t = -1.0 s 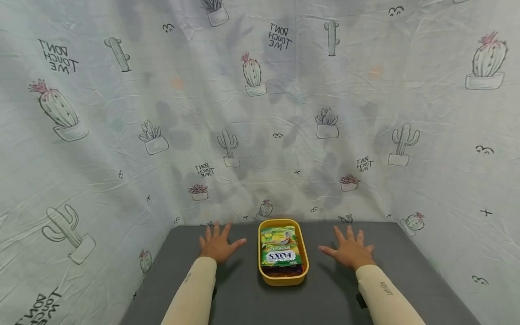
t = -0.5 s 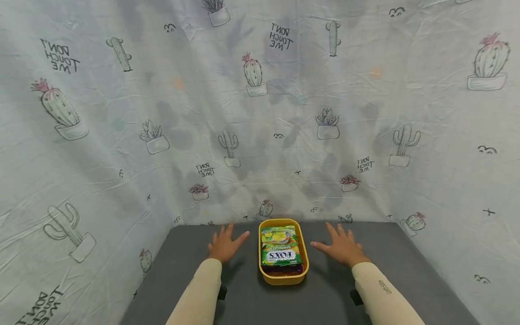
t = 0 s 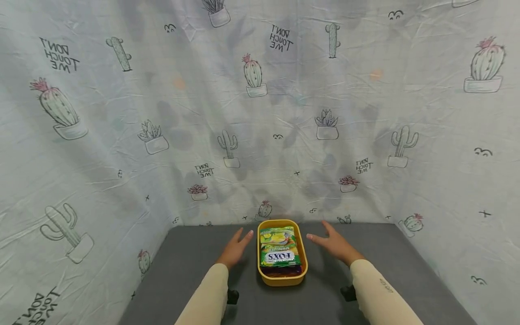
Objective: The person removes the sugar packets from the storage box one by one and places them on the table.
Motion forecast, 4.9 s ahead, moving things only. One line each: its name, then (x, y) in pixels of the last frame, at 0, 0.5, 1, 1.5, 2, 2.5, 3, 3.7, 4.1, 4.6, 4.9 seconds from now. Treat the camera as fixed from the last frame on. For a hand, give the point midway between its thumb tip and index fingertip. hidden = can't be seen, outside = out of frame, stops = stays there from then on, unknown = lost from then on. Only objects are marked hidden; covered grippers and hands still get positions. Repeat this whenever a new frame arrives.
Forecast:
left hand: (243, 232) (253, 243) (258, 248) stops
right hand: (315, 230) (313, 225) (305, 228) (297, 229) (294, 234) (294, 235) (290, 241) stops

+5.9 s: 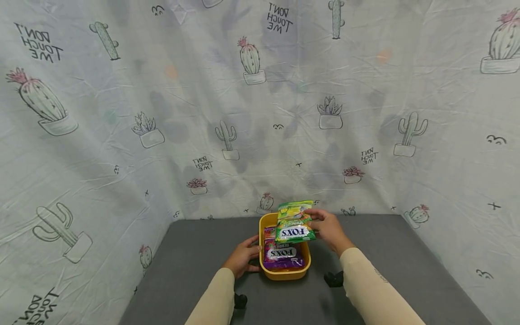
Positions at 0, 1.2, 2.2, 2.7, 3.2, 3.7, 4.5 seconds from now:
green Fox's candy packet: (296, 222) (316, 219) (324, 227) (323, 235) (323, 237) stops
right hand: (304, 218) (327, 217) (336, 224) (333, 232) (335, 236) (337, 241) (340, 235)

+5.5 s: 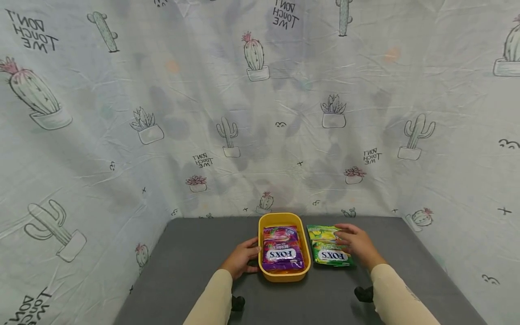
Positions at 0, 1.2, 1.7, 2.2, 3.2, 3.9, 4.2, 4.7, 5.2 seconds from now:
right hand: (334, 230) (303, 224) (294, 223) (288, 227) (281, 233) (283, 234) (284, 236) (284, 238) (284, 241)

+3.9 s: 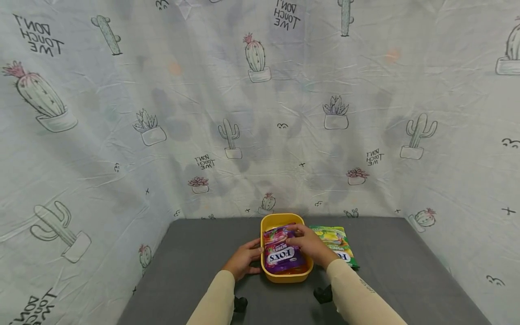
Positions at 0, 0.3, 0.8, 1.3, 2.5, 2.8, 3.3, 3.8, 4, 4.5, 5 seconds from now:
purple Fox's candy packet: (283, 248) (283, 247) (283, 247) (283, 247) (284, 246) (288, 244) (293, 235) (301, 231) (307, 231) (324, 229) (338, 228)
right hand: (285, 236) (286, 237) (286, 240) (286, 242) (288, 240) (294, 235) (300, 228) (310, 224) (316, 224) (334, 223) (348, 223)

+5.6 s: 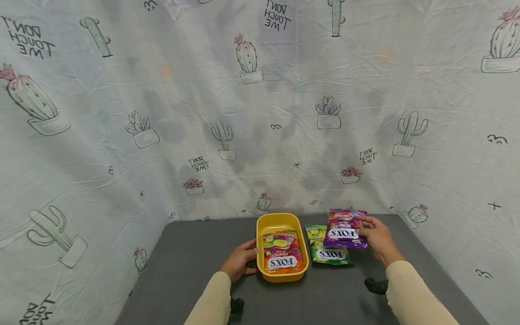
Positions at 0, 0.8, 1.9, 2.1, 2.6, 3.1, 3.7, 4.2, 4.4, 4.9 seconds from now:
purple Fox's candy packet: (346, 229) (359, 237) (368, 242) (369, 243) stops
right hand: (357, 223) (368, 231) (378, 235) (379, 237) (380, 239) (377, 238) (374, 233) (367, 227) (362, 224) (352, 221)

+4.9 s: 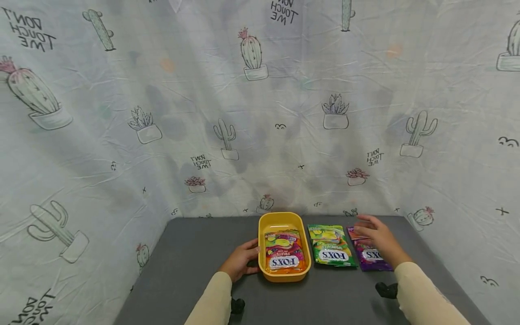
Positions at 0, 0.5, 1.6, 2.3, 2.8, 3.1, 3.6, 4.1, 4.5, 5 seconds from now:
right hand: (356, 221) (339, 224) (308, 221) (292, 227) (281, 235) (280, 236) (279, 237) (276, 239) (275, 240) (277, 243)

